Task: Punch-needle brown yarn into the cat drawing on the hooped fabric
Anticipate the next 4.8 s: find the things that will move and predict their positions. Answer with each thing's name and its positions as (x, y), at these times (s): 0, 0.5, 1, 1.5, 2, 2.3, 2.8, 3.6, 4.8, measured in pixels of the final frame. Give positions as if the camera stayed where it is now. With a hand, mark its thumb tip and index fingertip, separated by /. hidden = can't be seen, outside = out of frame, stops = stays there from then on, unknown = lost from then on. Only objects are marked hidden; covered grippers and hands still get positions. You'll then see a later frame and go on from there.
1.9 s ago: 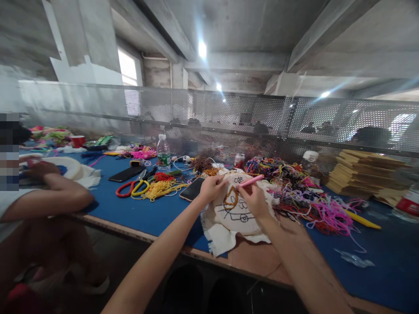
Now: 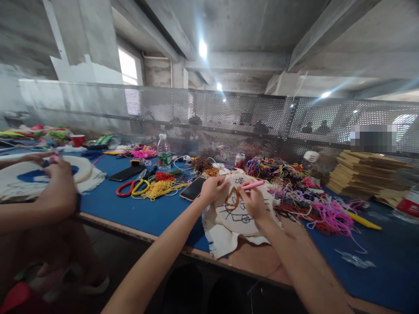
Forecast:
pink punch needle: (252, 186) (245, 187) (251, 184) (248, 186) (237, 192) (249, 188) (252, 187) (239, 192) (252, 186)
left hand: (229, 181)/(220, 188) (228, 182)/(221, 189) (229, 181)/(221, 189) (229, 181)/(221, 189) (229, 181)/(222, 188) (228, 180)/(223, 186) (227, 179)/(223, 184) stops
right hand: (239, 187)/(241, 190) (235, 189)/(237, 193) (238, 187)/(240, 191) (236, 189)/(238, 193) (232, 192)/(232, 195) (237, 187)/(238, 192) (239, 187)/(240, 192) (232, 191)/(232, 194) (238, 188)/(239, 192)

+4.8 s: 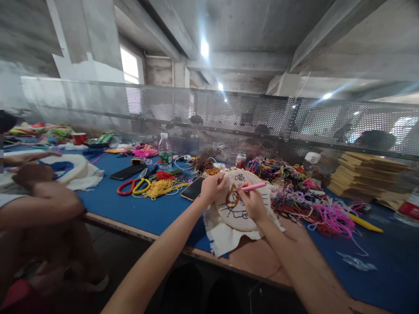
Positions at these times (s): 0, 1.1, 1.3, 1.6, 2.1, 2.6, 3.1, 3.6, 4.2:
pink punch needle: (253, 187) (252, 186) (252, 186) (251, 186) (237, 194) (247, 191) (253, 188) (254, 188) (244, 191)
right hand: (239, 188)/(240, 192) (239, 187)/(240, 193) (239, 187)/(239, 193) (238, 188)/(238, 193) (234, 193)/(231, 194) (235, 192)/(237, 194) (240, 188)/(241, 192) (240, 188)/(240, 191) (233, 191)/(235, 196)

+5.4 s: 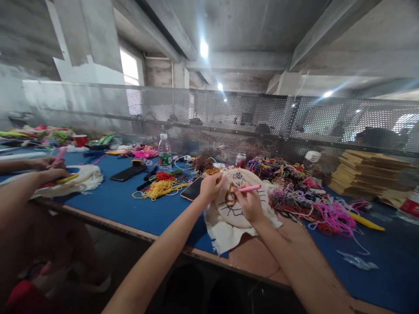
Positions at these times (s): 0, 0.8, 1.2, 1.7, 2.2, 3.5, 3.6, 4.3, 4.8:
pink punch needle: (249, 189) (251, 189) (249, 189) (236, 196) (247, 190) (244, 191) (242, 193) (246, 193) (248, 194)
right hand: (237, 189)/(238, 194) (236, 189)/(239, 193) (235, 190)/(237, 194) (230, 194)/(229, 198) (234, 190)/(235, 193) (232, 193)/(233, 196) (232, 194)/(231, 197) (232, 192)/(234, 196) (234, 192)/(235, 195)

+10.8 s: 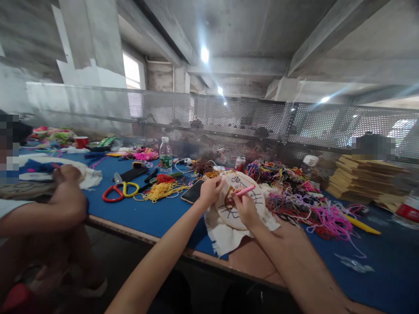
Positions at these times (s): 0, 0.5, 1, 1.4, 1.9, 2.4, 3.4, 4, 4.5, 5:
pink punch needle: (244, 191) (242, 193) (251, 189) (248, 190) (236, 198) (246, 191) (245, 191) (233, 203) (242, 198) (246, 199)
right hand: (233, 193)/(233, 196) (231, 194)/(231, 198) (238, 191)/(239, 194) (235, 192)/(235, 195) (227, 201)/(226, 203) (233, 193)/(235, 197) (233, 194)/(234, 197) (227, 205)/(226, 207) (231, 201)/(232, 202) (233, 202)/(234, 201)

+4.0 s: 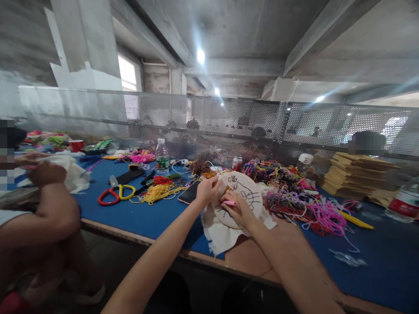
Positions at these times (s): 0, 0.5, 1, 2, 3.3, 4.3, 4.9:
pink punch needle: (230, 202) (238, 198) (242, 198) (234, 200) (241, 191) stops
right hand: (224, 204)/(223, 206) (227, 201)/(229, 202) (230, 202)/(231, 201) (226, 202)/(228, 203) (232, 197)/(233, 199) stops

